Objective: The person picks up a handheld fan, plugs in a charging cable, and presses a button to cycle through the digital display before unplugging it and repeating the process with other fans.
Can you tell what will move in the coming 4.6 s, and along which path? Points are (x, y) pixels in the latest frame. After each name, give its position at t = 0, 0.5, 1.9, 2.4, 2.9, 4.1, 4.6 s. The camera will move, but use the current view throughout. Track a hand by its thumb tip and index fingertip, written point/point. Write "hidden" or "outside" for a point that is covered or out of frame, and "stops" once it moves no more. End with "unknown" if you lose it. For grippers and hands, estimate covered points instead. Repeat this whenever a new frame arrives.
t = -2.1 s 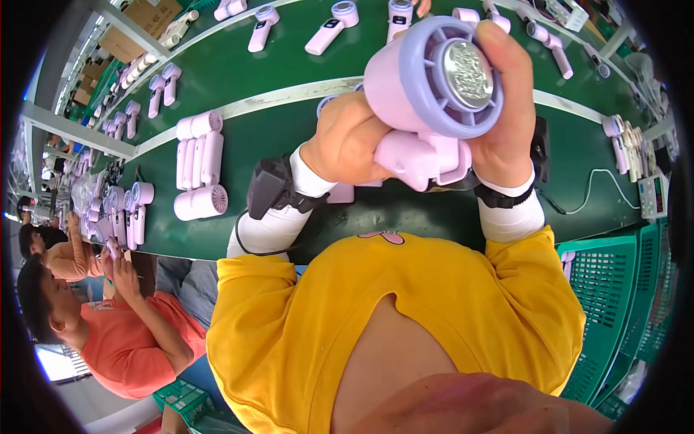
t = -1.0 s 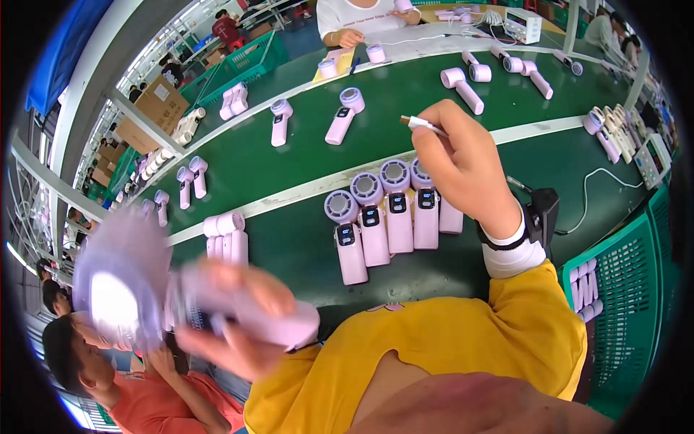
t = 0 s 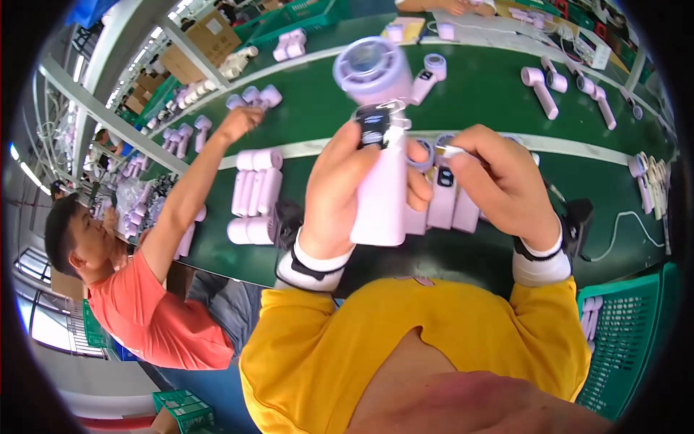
lilac handheld fan: (377, 141) (409, 158) (186, 200) (339, 88) (347, 88) stops
lilac handheld fan: (416, 190) (416, 190) (416, 190) (416, 190) (416, 190) (414, 166) (425, 160)
white charging cable: (454, 151) (439, 168) (482, 103) (602, 142) (595, 128) (471, 96) (462, 211)
left hand: (360, 150)/(399, 133) (393, 180)/(407, 120) (201, 244)/(182, 194) (350, 95)/(342, 84) (346, 106)/(336, 105) (411, 211)/(394, 172) (421, 195)/(412, 157)
right hand: (461, 164)/(463, 163) (445, 173)/(445, 185) (493, 103)/(477, 98) (615, 150)/(585, 129) (611, 137)/(578, 118) (492, 129)/(456, 81) (489, 95)/(461, 97)

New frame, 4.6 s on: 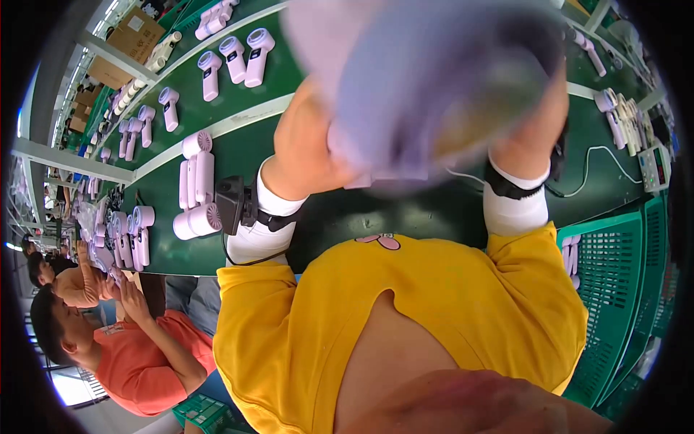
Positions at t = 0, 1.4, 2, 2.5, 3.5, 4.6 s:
lilac handheld fan: (401, 109) (168, 344) (142, 171) (321, 66) (135, 122) (364, 17)
white charging cable: (464, 176) outside (432, 30) (395, 119) (466, 52) hidden
left hand: (395, 151)/(375, 105) (197, 343)/(139, 247) (221, 187)/(204, 121) (326, 135)/(361, 70) (205, 207)/(214, 137) (364, 44)/(353, 38)
right hand: (489, 13)/(444, 17) (532, 5)/(491, 9) (453, 41)/(443, 50) (400, 120)/(417, 127) (489, 62)/(474, 74) unknown

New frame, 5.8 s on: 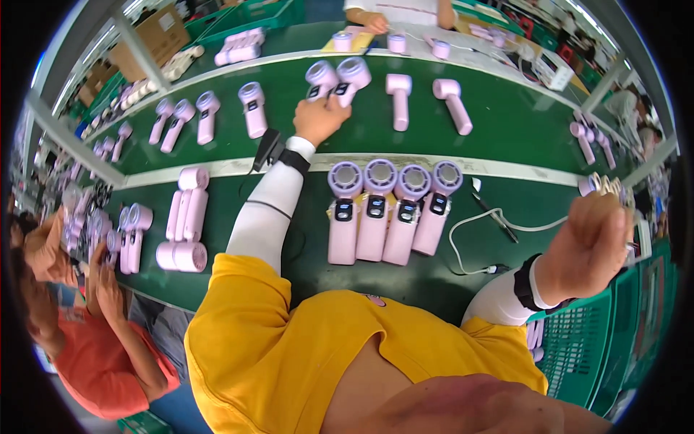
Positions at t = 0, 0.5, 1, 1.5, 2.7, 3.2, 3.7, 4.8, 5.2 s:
lilac handheld fan: (318, 87) (300, 214) (286, 244) (287, 357) (305, 379) (299, 328) (310, 291) (251, 226) (284, 219)
lilac handheld fan: (346, 87) (316, 307) (429, 304) (405, 319) (407, 257) (406, 241) (413, 226) (286, 218) (317, 221)
white charging cable: (629, 245) (422, 269) (453, 252) (493, 227) (456, 203) (453, 210) (456, 212) (287, 204) (372, 188)
left hand: (345, 104)/(330, 105) (398, 223)/(382, 198) (345, 189)/(336, 123) (359, 207)/(365, 151) (356, 230)/(359, 167) (353, 234)/(358, 165) (353, 239)/(358, 170) (259, 211)/(260, 206) (295, 216)/(285, 206)
right hand: (612, 216)/(589, 220) (411, 195)/(405, 171) (479, 245)/(450, 198) (446, 223)/(416, 192) (417, 209)/(404, 168) (414, 221)/(396, 175) (415, 218)/(401, 175) (279, 213)/(291, 211) (348, 205)/(360, 197)

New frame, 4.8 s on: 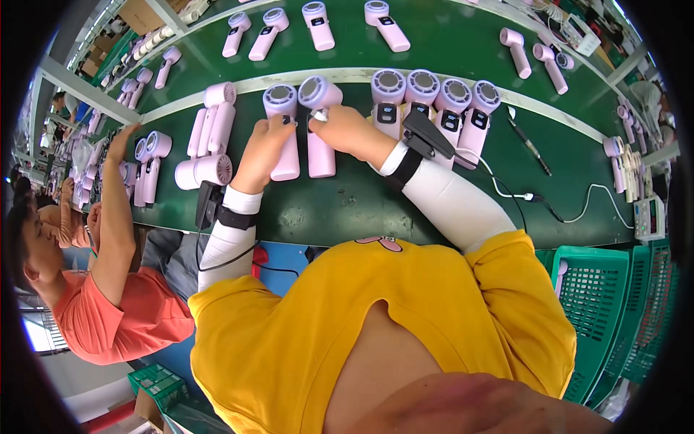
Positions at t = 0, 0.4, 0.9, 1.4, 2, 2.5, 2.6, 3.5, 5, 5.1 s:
lilac handheld fan: (282, 132) (317, 126) (343, 130) stops
lilac handheld fan: (320, 127) (357, 127) stops
lilac handheld fan: (318, 26) (318, 26) (318, 26) (339, 14) outside (317, 86) (322, 86) (322, 88) (318, 96) (318, 96)
lilac handheld fan: (386, 26) (386, 26) (386, 26) (416, 31) (500, 12) (481, 94) (479, 96) (475, 98) (561, 140) (542, 140)
white charging cable: (320, 115) (416, 83) outside (498, 137) (484, 70) (505, 116) (505, 118) (500, 113) (496, 153) (496, 153)
left hand: (289, 123)/(289, 121) (328, 128)/(316, 121) (289, 70)/(274, 74) (354, 39)/(343, 36) outside (328, 111)/(326, 83) (329, 113)/(329, 84) (318, 115)/(322, 86) stops
right hand: (312, 122)/(323, 124) (397, 96)/(405, 96) (478, 4)/(482, 19) (415, 48)/(428, 45) (494, 25)/(482, 25) (486, 96)/(463, 88) (487, 103)/(464, 94) (482, 103)/(462, 98) (592, 175)/(552, 149) (574, 160)/(537, 144)

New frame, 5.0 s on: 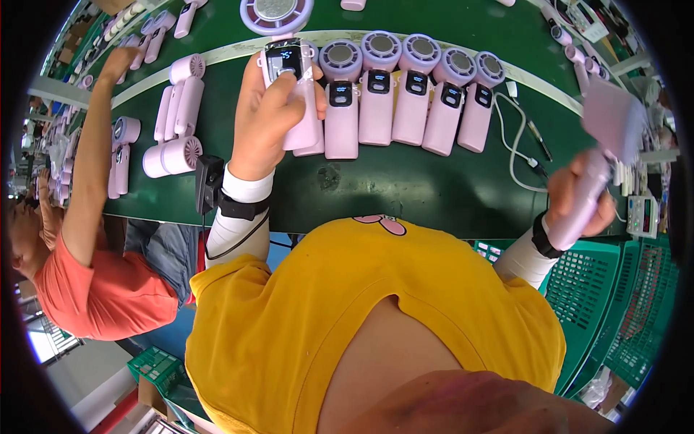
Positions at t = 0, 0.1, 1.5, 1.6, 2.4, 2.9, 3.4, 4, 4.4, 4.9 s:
lilac handheld fan: (286, 67) (285, 68) (279, 110) (279, 110) (279, 110) (264, 97) (530, 73) (548, 96) hidden hidden
lilac handheld fan: (594, 163) (570, 153) (644, 252) (645, 273) (509, 113) (516, 120) stops
white charging cable: (514, 150) (514, 150) (552, 233) (535, 253) (531, 118) (581, 89) hidden (620, 87) (636, 77) (636, 88)
left hand: (297, 92)/(298, 56) (295, 90)/(299, 55) (524, 232)/(555, 205) (505, 246)/(524, 223) (287, 136)/(277, 122) (272, 120)/(266, 123) (464, 138)/(450, 104) (482, 166)/(496, 95) outside/(105, 325) (158, 403)/(46, 286)
right hand: (608, 195)/(572, 154) (594, 173)/(554, 142) (662, 246)/(642, 179) (659, 283)/(649, 226) (516, 104)/(508, 106) (581, 102)/(560, 97) unknown

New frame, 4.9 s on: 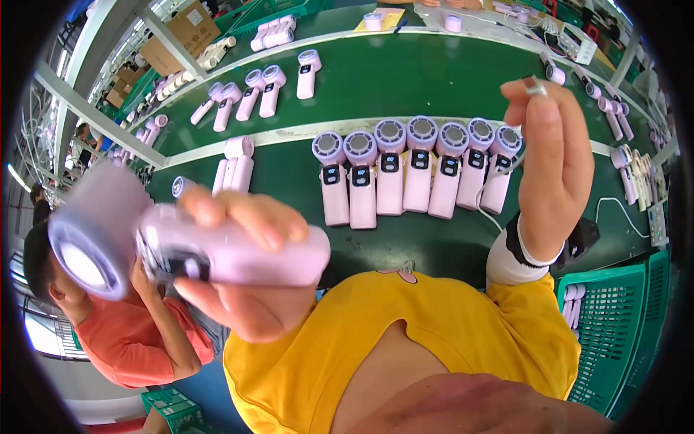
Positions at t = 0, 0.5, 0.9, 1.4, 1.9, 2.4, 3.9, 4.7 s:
lilac handheld fan: (333, 178) (333, 178) (333, 178) (333, 178) (333, 178) (333, 178) (407, 166) (426, 160)
lilac handheld fan: (179, 247) (381, 136) (386, 122) (359, 124) (228, 337) (385, 55) hidden (451, 57)
white charging cable: (536, 89) (434, 148) (433, 137) (462, 130) (609, 105) hidden (481, 68) (524, 86)
left hand: (203, 325)/(160, 241) (371, 189)/(403, 120) (382, 184)/(400, 130) (351, 164)/(356, 104) (285, 229)/(260, 189) (393, 70)/(387, 69) (414, 231)/(412, 189) (410, 229)/(383, 189)
right hand: (540, 103)/(506, 88) (448, 153)/(447, 167) (433, 149)/(449, 176) (478, 140)/(481, 158) (627, 112)/(598, 99) unknown

